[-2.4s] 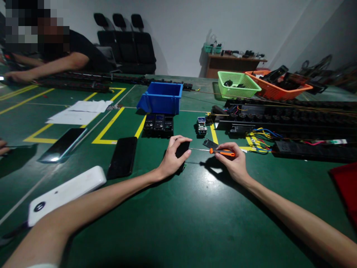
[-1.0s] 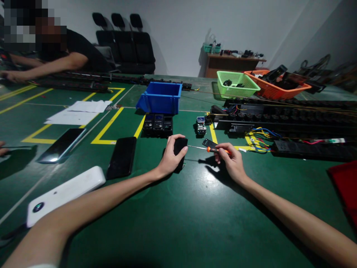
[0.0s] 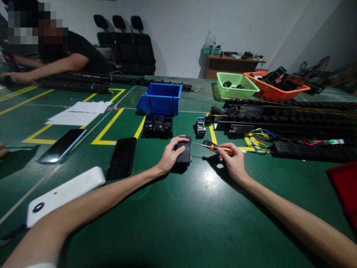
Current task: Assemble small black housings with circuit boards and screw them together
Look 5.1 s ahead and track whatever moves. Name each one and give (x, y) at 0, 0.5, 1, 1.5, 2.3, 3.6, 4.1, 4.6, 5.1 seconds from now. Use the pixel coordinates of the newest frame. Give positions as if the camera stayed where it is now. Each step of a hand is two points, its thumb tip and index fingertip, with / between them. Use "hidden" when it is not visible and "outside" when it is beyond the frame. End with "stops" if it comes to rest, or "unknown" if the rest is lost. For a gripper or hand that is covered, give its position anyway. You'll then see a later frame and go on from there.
black rectangular housing: (185, 150) (191, 150) (182, 143) (181, 147) (181, 150) stops
right hand: (218, 149)/(219, 148) (220, 147)/(221, 148) (217, 151)/(217, 150) (217, 152)/(217, 151) (216, 151)/(217, 152) (215, 153)/(217, 155) stops

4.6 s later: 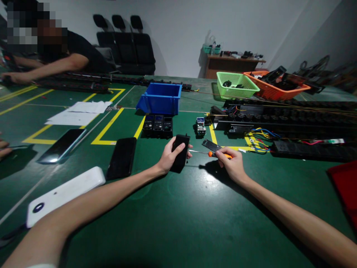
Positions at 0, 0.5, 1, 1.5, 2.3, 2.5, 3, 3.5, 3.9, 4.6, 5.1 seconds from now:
right hand: (216, 152)/(216, 158) (216, 152)/(217, 158) (215, 152)/(216, 158) (214, 154)/(214, 155) (220, 147)/(220, 148) (217, 149)/(218, 153) (217, 151)/(218, 151) (222, 147)/(218, 148) (217, 150)/(218, 151) (221, 147)/(220, 149) (215, 154)/(220, 151)

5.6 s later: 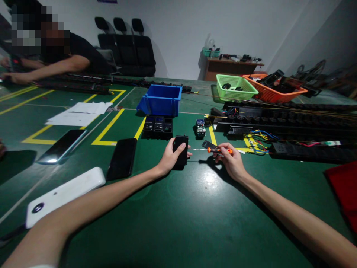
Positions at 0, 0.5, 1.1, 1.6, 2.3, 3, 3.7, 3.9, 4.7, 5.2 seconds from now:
black rectangular housing: (180, 152) (180, 151) (180, 151) (180, 151) (181, 151) (181, 151) (181, 151) (181, 151) (180, 151) (171, 136)
left hand: (185, 143)/(183, 141) (185, 142)/(182, 141) (185, 143)/(183, 141) (185, 143)/(183, 141) (185, 143)/(183, 141) (185, 144)/(183, 141) (185, 143)/(183, 141) (185, 142)/(182, 141) (184, 142)/(182, 140) (183, 139)/(174, 131)

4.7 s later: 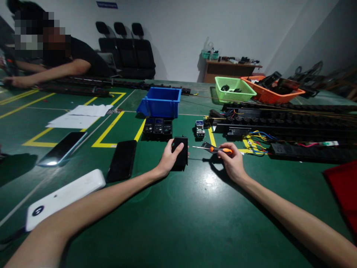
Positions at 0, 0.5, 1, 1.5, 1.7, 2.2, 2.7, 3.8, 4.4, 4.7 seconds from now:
black rectangular housing: (180, 153) (170, 138) (127, 119) (137, 122) (139, 122) hidden hidden hidden hidden hidden
orange and black screwdriver: (220, 150) (220, 149) (218, 150) (219, 150) (219, 150) (218, 151) (208, 158) (202, 165) stops
row of open black housings: (157, 130) (157, 130) (157, 130) (157, 130) (157, 130) (161, 130) (168, 130) stops
left hand: (183, 143)/(182, 142) (182, 140)/(173, 133) (136, 124)/(122, 112) (142, 120)/(135, 118) (143, 119)/(136, 120) (151, 115)/(146, 118) (161, 119)/(151, 118) (195, 140)/(195, 120) (205, 140)/(205, 120) (204, 142)/(207, 120)
right hand: (219, 151)/(222, 147) (220, 151)/(223, 147) (219, 152)/(221, 147) (219, 152)/(220, 148) (218, 152)/(220, 148) (218, 152)/(220, 148) (208, 161)/(210, 157) (204, 168)/(204, 165) stops

